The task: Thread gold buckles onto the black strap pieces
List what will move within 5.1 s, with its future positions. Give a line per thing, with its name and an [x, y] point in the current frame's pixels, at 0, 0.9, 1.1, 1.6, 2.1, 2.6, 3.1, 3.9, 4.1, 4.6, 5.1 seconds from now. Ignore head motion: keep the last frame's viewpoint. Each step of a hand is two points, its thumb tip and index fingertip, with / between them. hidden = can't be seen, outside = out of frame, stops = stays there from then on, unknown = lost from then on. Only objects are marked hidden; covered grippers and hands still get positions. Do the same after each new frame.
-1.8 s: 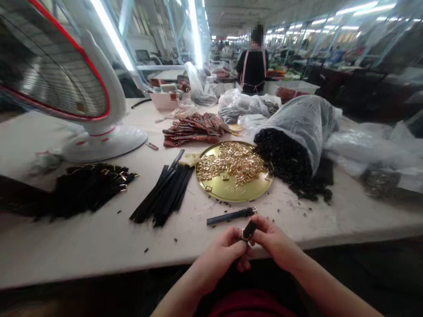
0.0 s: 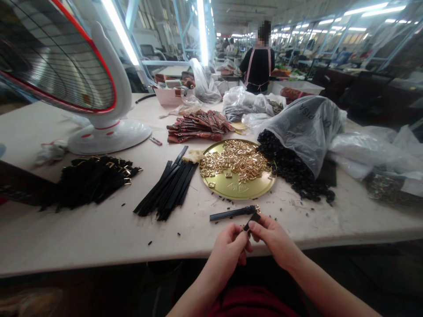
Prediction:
black strap: [249, 225] [250, 222] [251, 226] [249, 225] [252, 225] [252, 227] [244, 210] [250, 206] [247, 205] [234, 208] [243, 213]
left hand: [249, 232]/[247, 239] [252, 226]/[248, 234] [252, 229]/[250, 237] [252, 230]/[248, 238] [251, 226]/[253, 239] [251, 231]/[246, 239] [245, 213]/[243, 220] [253, 207]/[251, 213] [249, 208]/[248, 213] [237, 205]/[237, 210] [246, 218]/[244, 222]
right hand: [250, 224]/[252, 229] [251, 219]/[253, 225] [254, 221]/[255, 227] [251, 226]/[256, 231] [253, 224]/[255, 228] [254, 231]/[255, 238] [283, 177]/[280, 177] [273, 183]/[270, 182] [265, 202]/[259, 199] [262, 212]/[260, 209] [267, 224]/[264, 222]

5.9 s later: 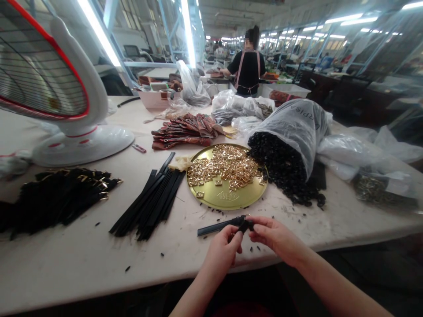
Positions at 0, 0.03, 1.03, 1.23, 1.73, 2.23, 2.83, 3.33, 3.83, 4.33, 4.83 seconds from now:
black strap: [243, 227] [243, 228] [238, 232] [241, 234] [242, 238] [243, 259] [242, 262] [246, 259] [245, 260] [246, 260] [247, 254]
gold buckle: hidden hidden hidden [240, 236] [240, 237] [250, 250] [255, 250] [259, 253] [257, 258] [259, 256] [262, 251]
left hand: [242, 233]/[243, 239] [243, 234]/[243, 240] [241, 238]/[244, 244] [241, 240]/[237, 222] [240, 237]/[234, 239] [241, 253]/[239, 254] [243, 276]/[242, 256] [242, 267]/[245, 262] [243, 268]/[246, 266] [245, 269]/[248, 264] [245, 258]/[244, 258]
right hand: [254, 227]/[247, 220] [254, 227]/[247, 220] [246, 232]/[240, 226] [246, 228]/[241, 224] [254, 228]/[245, 238] [247, 268]/[252, 258] [248, 258]/[246, 249] [249, 260]/[247, 258] [254, 262]/[249, 266] [251, 263]/[248, 261] [252, 256]/[250, 255]

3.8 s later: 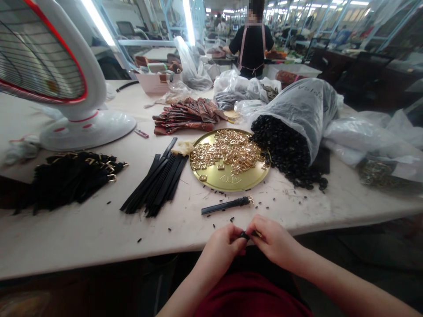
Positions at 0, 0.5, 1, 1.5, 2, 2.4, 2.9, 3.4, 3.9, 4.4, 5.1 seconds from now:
black strap: [246, 235] [246, 235] [248, 230] [247, 228] [236, 219] [224, 207] stops
gold buckle: [257, 233] [259, 231] [262, 227] [261, 226] [247, 213] [247, 198] [245, 199] [247, 201] stops
black strap: hidden hidden hidden hidden hidden [156, 177] [150, 164] [205, 208] [249, 217] [255, 223] [245, 223]
left hand: [244, 241]/[246, 240] [246, 242]/[248, 238] [246, 233]/[245, 233] [244, 232]/[246, 232] [238, 222]/[238, 221] [177, 172]/[175, 167] [159, 172]/[159, 176] [207, 209]/[204, 211] [245, 225]/[248, 222] [254, 208]/[255, 211] [252, 221]/[245, 221]
right hand: [254, 236]/[249, 239] [251, 237]/[249, 235] [252, 231]/[250, 230] [250, 232]/[249, 232] [242, 217]/[245, 219] [243, 199]/[242, 193] [246, 203]/[242, 197] [243, 195]/[240, 190] [258, 198]/[254, 193] [285, 178]/[282, 176] [286, 172]/[283, 170]

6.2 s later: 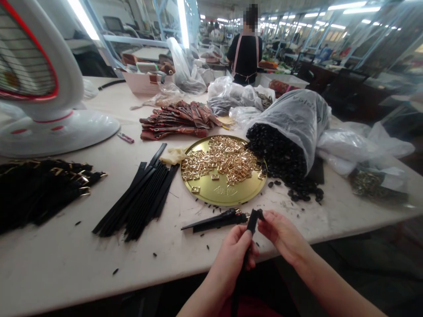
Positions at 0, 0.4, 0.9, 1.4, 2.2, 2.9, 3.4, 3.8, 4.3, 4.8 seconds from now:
black strap: [249, 236] [250, 233] [247, 264] [249, 251] [242, 222] [234, 219] [228, 232] [229, 226] [233, 217] [237, 231]
small black keeper loop: [260, 214] [259, 218] [261, 231] [260, 232] hidden hidden hidden hidden hidden hidden
gold buckle: hidden hidden hidden hidden hidden hidden hidden [252, 179] [240, 192] [239, 219]
left hand: [253, 231]/[255, 235] [248, 238]/[250, 246] [255, 255]/[260, 255] [252, 254]/[256, 260] [246, 227]/[245, 238] [235, 222]/[236, 237] [228, 236]/[231, 248] [230, 229]/[233, 242] [235, 209]/[240, 216] [240, 234]/[243, 243]
right hand: [264, 213]/[264, 216] [264, 221]/[261, 216] [266, 232]/[258, 224] [265, 234]/[257, 225] [251, 226]/[249, 206] [255, 183]/[254, 183] [253, 185]/[253, 181] [255, 185]/[255, 184] [242, 196]/[236, 191] [242, 224]/[239, 214]

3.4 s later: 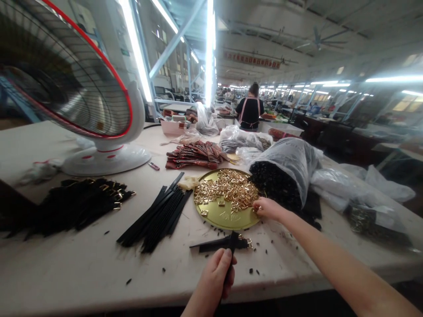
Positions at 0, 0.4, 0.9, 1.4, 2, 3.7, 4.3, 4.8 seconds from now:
black strap: [231, 247] [233, 244] [236, 235] [239, 246] [242, 248] [243, 243] [238, 249] [236, 256]
gold buckle: hidden [254, 207] [242, 213] [241, 235] [239, 251] hidden hidden [234, 257]
left hand: [232, 247]/[234, 264] [234, 245]/[235, 261] [238, 227]/[242, 236] [242, 248]/[244, 258] [245, 256]/[241, 263] [245, 243]/[240, 254] [238, 254]/[236, 264] [236, 259]/[236, 246]
right hand: [255, 213]/[255, 209] [256, 213]/[257, 212] [244, 216]/[240, 213] [244, 239]/[241, 232] [242, 255]/[241, 254] unknown

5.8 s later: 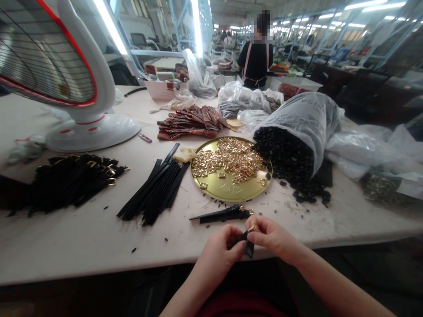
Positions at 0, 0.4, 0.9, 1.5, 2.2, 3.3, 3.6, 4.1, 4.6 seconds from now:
black strap: [247, 242] [248, 248] [243, 254] [246, 247] [231, 260] [217, 242] [216, 237] [220, 224] [226, 219]
gold buckle: [251, 229] [254, 234] [255, 246] [256, 235] [256, 226] hidden hidden hidden [252, 214]
left hand: [245, 244]/[244, 241] [249, 259]/[248, 250] [247, 261]/[246, 253] [247, 252]/[245, 247] [241, 235]/[244, 243] [242, 248]/[233, 237] [240, 245]/[236, 234] [244, 234]/[242, 228] [179, 193]/[180, 196]
right hand: [250, 237]/[257, 234] [250, 239]/[250, 231] [247, 247]/[248, 249] [246, 235]/[250, 240] [246, 227]/[249, 234] [247, 234]/[242, 239] [246, 232]/[240, 234] [246, 223]/[241, 224] [248, 222]/[249, 213]

